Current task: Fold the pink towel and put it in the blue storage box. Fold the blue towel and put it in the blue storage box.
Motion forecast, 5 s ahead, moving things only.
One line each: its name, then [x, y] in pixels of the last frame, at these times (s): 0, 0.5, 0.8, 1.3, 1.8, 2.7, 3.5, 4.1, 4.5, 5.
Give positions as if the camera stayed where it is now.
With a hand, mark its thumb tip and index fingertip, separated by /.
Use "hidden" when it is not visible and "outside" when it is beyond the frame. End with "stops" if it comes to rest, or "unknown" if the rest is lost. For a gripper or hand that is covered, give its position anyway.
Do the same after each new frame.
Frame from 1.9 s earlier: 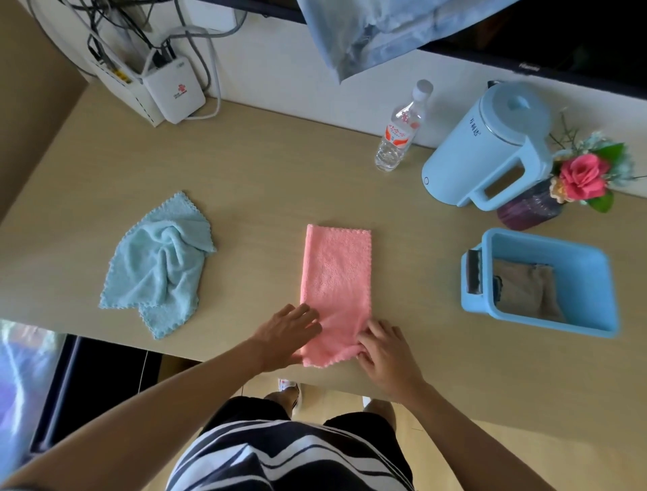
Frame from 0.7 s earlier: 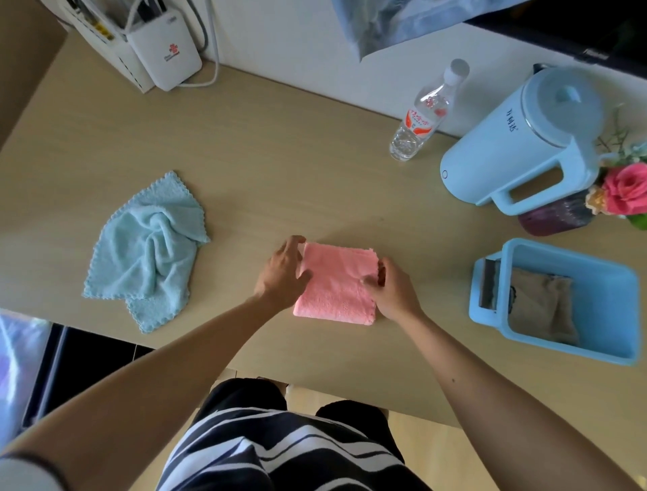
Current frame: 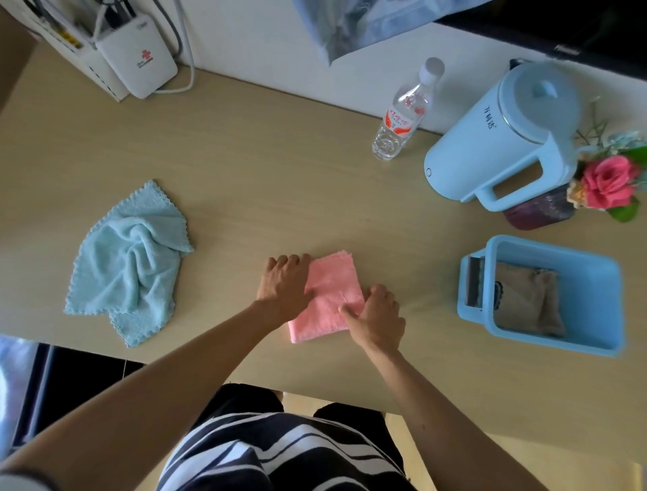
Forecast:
pink towel: [327, 297] [339, 313] [385, 285] [584, 287] [545, 295] [528, 299] [539, 301] stops
light blue towel: [131, 262] [131, 262] [131, 262] [131, 262] [131, 262] [131, 262] [131, 262] [131, 262] [204, 270] [273, 291]
left hand: [316, 287]/[307, 260] [329, 301]/[327, 285] [384, 284]/[361, 262] [548, 290]/[573, 254] [527, 310]/[525, 272] [524, 320]/[515, 269] [360, 278]/[348, 260] [189, 302]/[155, 268] [199, 280]/[208, 287] [267, 249]/[282, 269]
right hand: [343, 303]/[371, 296] [362, 311]/[372, 307] [403, 304]/[416, 282] [611, 304]/[610, 291] [570, 306]/[558, 283] [553, 298]/[545, 276] [391, 280]/[396, 259] [299, 300]/[302, 283] [288, 309]/[294, 277] [249, 342]/[280, 242]

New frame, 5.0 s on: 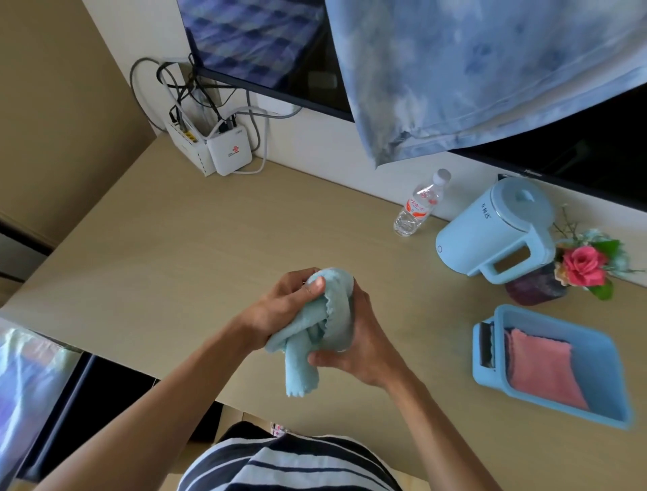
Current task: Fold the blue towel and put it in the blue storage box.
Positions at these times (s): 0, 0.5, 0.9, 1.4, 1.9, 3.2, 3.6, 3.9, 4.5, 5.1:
light blue towel: [316, 324] [341, 299] [363, 258] [347, 333] [345, 355] [336, 353] [335, 352] [336, 334] [334, 321] [333, 323]
left hand: [330, 280]/[333, 299] [312, 270]/[319, 255] [286, 223]/[302, 212] [282, 346]/[288, 348] [303, 320]/[303, 324] [323, 351]/[345, 338] [307, 413]/[323, 387] [331, 397]/[329, 375] [314, 321]/[306, 323] [331, 345]/[330, 305]
right hand: [304, 354]/[332, 281] [405, 280]/[399, 276] [436, 249]/[433, 247] [381, 380]/[379, 377] [395, 354]/[395, 353] [364, 392]/[364, 372] [383, 403]/[368, 397] [365, 372]/[378, 381] [350, 306]/[359, 304] [344, 335]/[346, 314]

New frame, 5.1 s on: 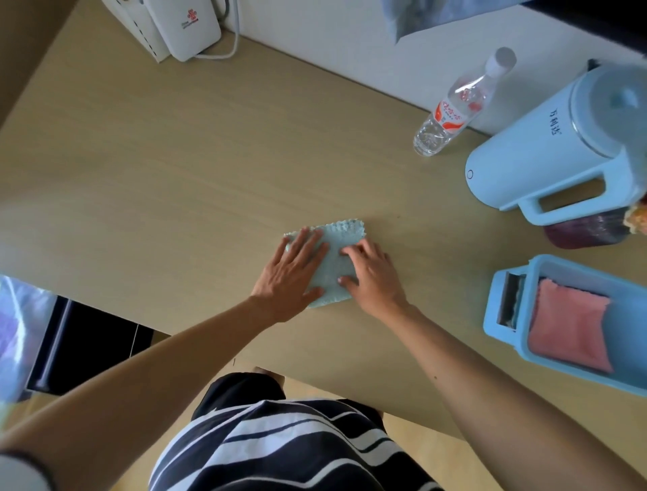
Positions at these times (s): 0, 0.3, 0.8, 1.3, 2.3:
light blue towel: [329, 260] [334, 269] [339, 294] [462, 317] [576, 323]
left hand: [323, 289]/[323, 244] [322, 270]/[313, 239] [326, 287]/[319, 285] [472, 327]/[461, 290] [560, 341]/[558, 298]
right hand: [338, 279]/[342, 254] [350, 282]/[385, 259] [360, 305]/[382, 293] [484, 330]/[495, 306] [616, 346]/[604, 325]

